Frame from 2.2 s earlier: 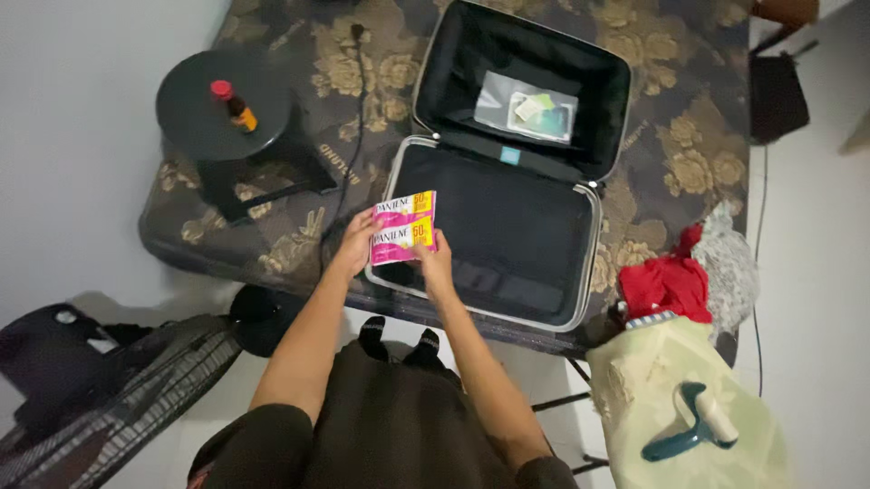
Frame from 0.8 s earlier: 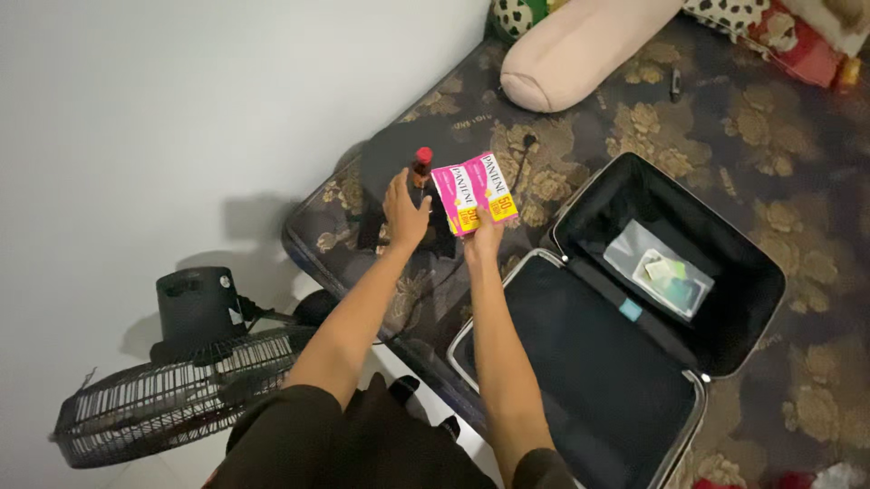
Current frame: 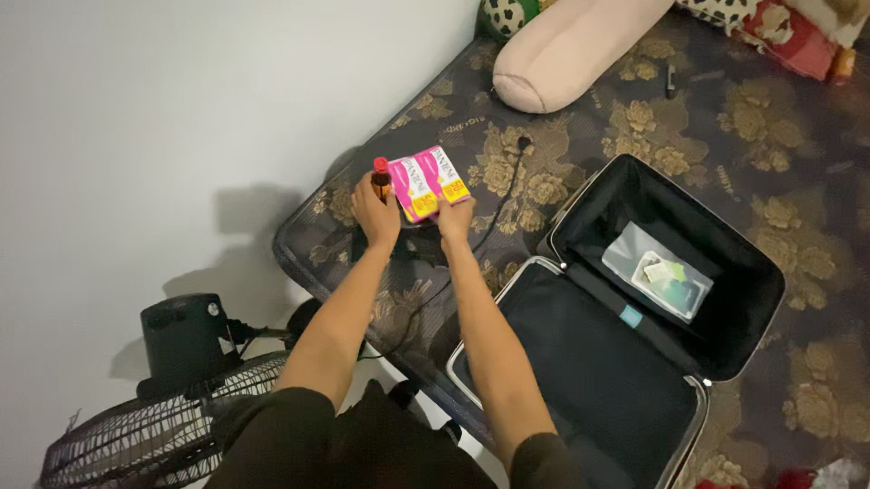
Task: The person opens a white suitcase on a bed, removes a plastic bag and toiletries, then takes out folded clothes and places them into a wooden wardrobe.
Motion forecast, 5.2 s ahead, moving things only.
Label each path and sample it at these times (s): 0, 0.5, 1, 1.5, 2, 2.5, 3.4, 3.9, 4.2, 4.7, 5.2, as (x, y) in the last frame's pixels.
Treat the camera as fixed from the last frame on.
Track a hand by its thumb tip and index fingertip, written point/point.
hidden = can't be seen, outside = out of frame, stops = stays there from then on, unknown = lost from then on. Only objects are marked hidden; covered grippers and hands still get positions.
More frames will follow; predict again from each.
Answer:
left hand: (392, 190)/(370, 172) (395, 214)/(378, 205) (529, 346)/(530, 336) (547, 401)/(554, 386) (531, 388)/(539, 373) (520, 379)/(527, 364) (465, 337)/(474, 323) (510, 356)/(518, 343) (565, 397)/(577, 378) (611, 420)/(626, 394) (599, 418)/(613, 386)
right hand: (439, 198)/(450, 190) (457, 228)/(466, 225) (567, 369)/(574, 371) (570, 418)/(582, 426) (571, 418)/(580, 418) (575, 411)/(574, 414) (496, 341)/(499, 346) (543, 390)/(552, 390) (626, 427)/(639, 432) (671, 405)/(682, 413) (677, 403)/(684, 401)

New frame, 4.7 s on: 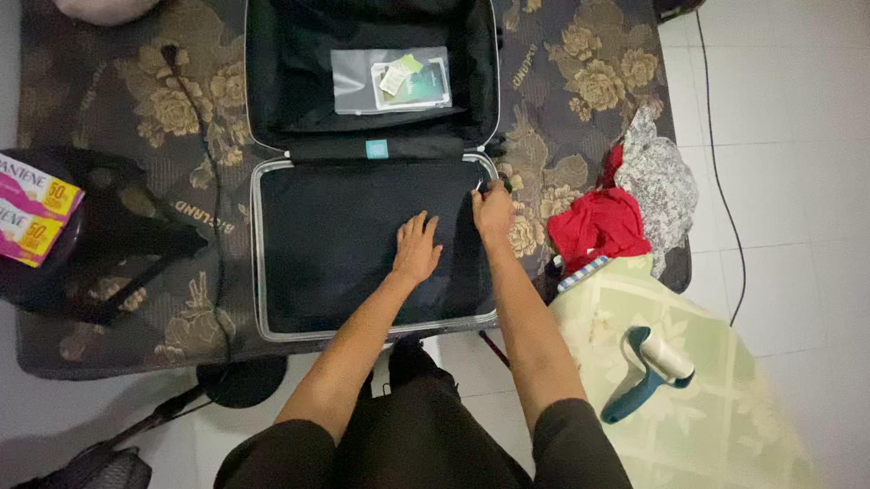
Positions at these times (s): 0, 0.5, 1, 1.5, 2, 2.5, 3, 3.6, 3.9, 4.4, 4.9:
left hand: (439, 246)/(434, 215) (436, 250)/(426, 216) (433, 252)/(426, 224) (428, 281)/(423, 253) (411, 294)/(406, 267) (385, 306)/(385, 292) (386, 317)/(387, 306) (346, 321)/(344, 315) (292, 319)/(293, 310) (281, 308)/(280, 303) (271, 281)/(272, 266)
right hand: (474, 191)/(488, 189) (484, 183)/(489, 176) (488, 216)/(487, 210) (489, 263)/(490, 260) (485, 297)/(486, 292) (417, 308)/(420, 305) (395, 305)/(400, 307) (379, 319)/(377, 307) (340, 322)/(340, 310) (306, 318)/(306, 307) (303, 323)/(301, 315)

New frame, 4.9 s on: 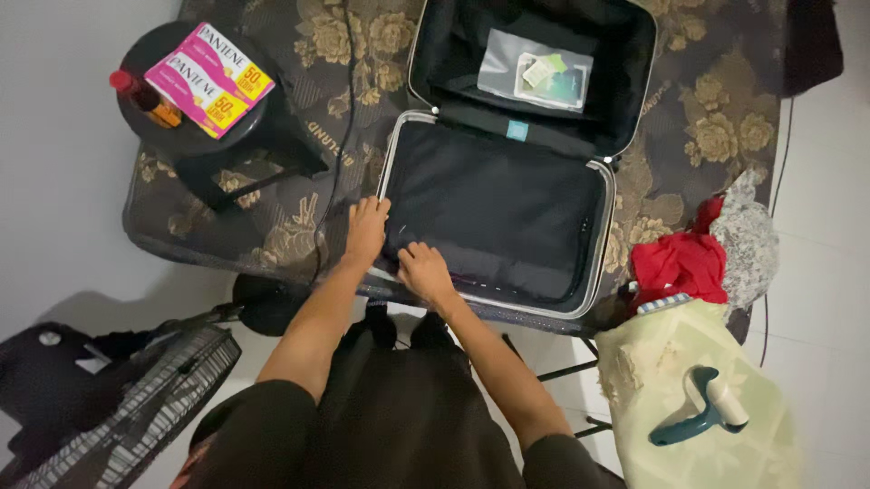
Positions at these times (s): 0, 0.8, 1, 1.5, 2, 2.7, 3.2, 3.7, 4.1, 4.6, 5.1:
black suitcase divider flap: (495, 213) (495, 213) (495, 213) (495, 213) (495, 206) (498, 196) (506, 177) (537, 116) (527, 95) (516, 111) (516, 111)
left hand: (379, 222)/(386, 209) (398, 149)/(409, 133) (401, 136)/(410, 123) (409, 122)/(412, 115) (394, 182)/(409, 160) (412, 159)/(414, 140) (424, 139)/(416, 130) (445, 73)/(433, 69) (447, 54)/(434, 44) (494, 121)/(492, 89) (494, 132)/(495, 101)
right hand: (402, 269)/(404, 261) (404, 234)/(410, 230) (407, 233)/(411, 228) (409, 264)/(407, 250) (435, 220)/(437, 214) (509, 236)/(524, 221) (571, 250)/(583, 247) (658, 133)/(662, 133) (633, 83)/(647, 74) (587, 100)/(621, 61) (532, 180)/(535, 169)

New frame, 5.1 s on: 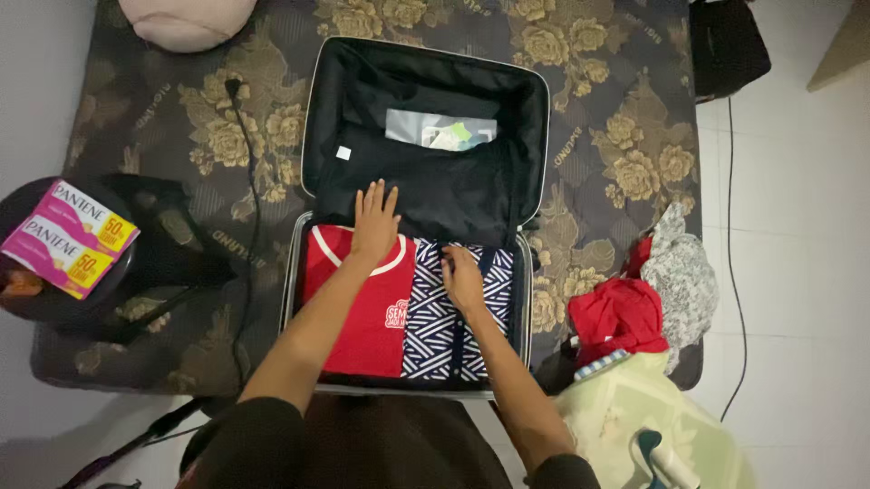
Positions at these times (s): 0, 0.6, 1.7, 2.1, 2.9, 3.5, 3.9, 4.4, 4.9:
left hand: (399, 217)/(394, 188) (379, 310)/(379, 286) (357, 362)/(359, 336) (360, 366)/(368, 339) (368, 367)/(370, 341) (370, 365)/(370, 340) (377, 368)/(373, 342) (373, 354)/(364, 326) (371, 357)/(364, 329)
right hand: (444, 261)/(446, 249) (402, 327)/(413, 347) (380, 332)/(394, 337) (379, 326)/(407, 337) (390, 332)/(391, 335) (386, 331)/(385, 335) (389, 330)/(383, 327) (406, 319)/(405, 323) (402, 326)/(383, 328)

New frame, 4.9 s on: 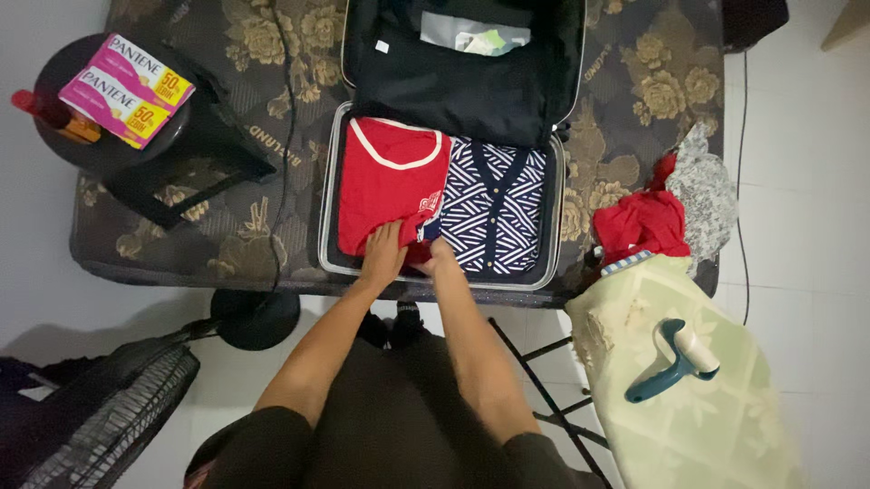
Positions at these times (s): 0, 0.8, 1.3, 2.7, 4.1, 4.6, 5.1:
left hand: (404, 248)/(398, 219) (398, 235)/(388, 213) (399, 235)/(387, 213) (404, 245)/(396, 209) (405, 258)/(404, 225) (402, 261)/(399, 227) (415, 267)/(400, 231)
right hand: (431, 227)/(412, 230) (419, 234)/(443, 235) (427, 233)/(430, 238) (440, 210)/(426, 216) (419, 188)/(423, 178) (423, 172)/(422, 168) (409, 189)/(423, 162)

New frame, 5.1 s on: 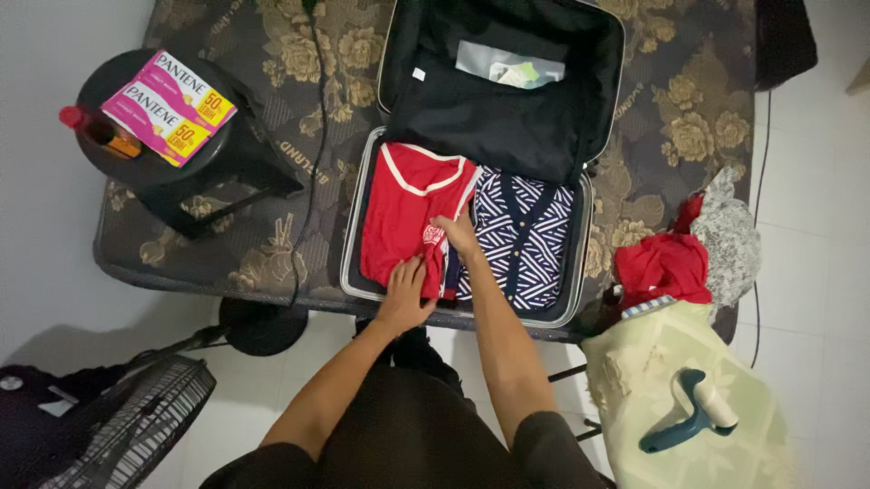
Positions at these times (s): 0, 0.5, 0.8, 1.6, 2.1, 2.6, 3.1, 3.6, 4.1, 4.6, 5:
stack of folded shirts with red T-shirt on top: (417, 220) (419, 223) (424, 224) (441, 215) (466, 204) (503, 218) (501, 255) stops
left hand: (435, 298)/(424, 261) (426, 289)/(414, 246) (406, 240)/(389, 214) (373, 210)/(400, 209) (399, 200)/(437, 203) (411, 206)/(443, 224) (449, 267)/(449, 260) (443, 229)/(451, 236) (458, 209)/(461, 216) (496, 203)/(490, 188) (485, 230)/(467, 211)
right hand: (434, 219)/(450, 192) (437, 221)/(451, 188) (440, 225)/(453, 192) (482, 221)/(490, 187) (521, 216)/(522, 188) (554, 223)/(556, 200) (545, 269)/(537, 264) (538, 293)/(537, 285) (558, 250)/(544, 244) (570, 241)/(561, 232) (561, 246)/(569, 232)

